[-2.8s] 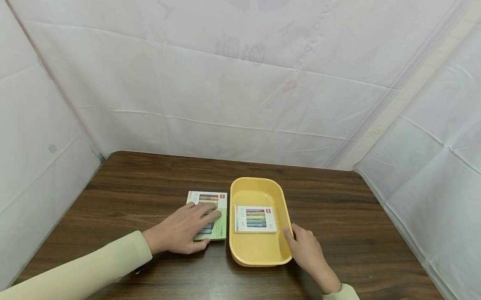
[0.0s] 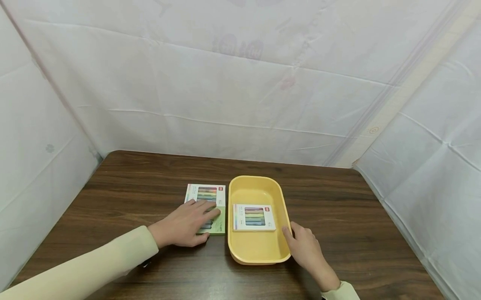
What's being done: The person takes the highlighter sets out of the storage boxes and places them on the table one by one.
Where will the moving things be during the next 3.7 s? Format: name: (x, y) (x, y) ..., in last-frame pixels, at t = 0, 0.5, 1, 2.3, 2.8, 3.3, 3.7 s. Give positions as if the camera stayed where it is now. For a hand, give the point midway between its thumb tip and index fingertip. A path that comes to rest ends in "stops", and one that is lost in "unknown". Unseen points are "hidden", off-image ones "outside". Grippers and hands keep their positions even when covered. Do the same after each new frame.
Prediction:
green highlighter pack: (205, 220) (205, 216) (205, 213) stops
left hand: (209, 223) (209, 219) (209, 216) (212, 212) (216, 211) (221, 210) (225, 210)

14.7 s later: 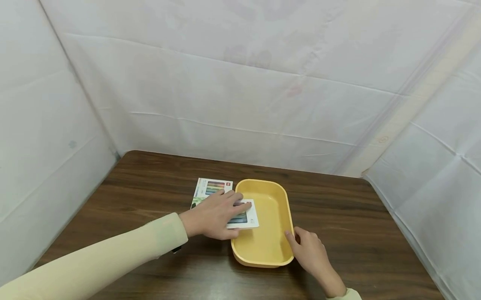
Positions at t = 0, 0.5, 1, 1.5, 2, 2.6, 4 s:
white highlighter pack: (236, 213) (231, 215) (228, 215) (228, 215) (224, 216) (219, 216) (211, 219)
left hand: (240, 218) (236, 218) (232, 219) (231, 219) (228, 219) (222, 219) (215, 221)

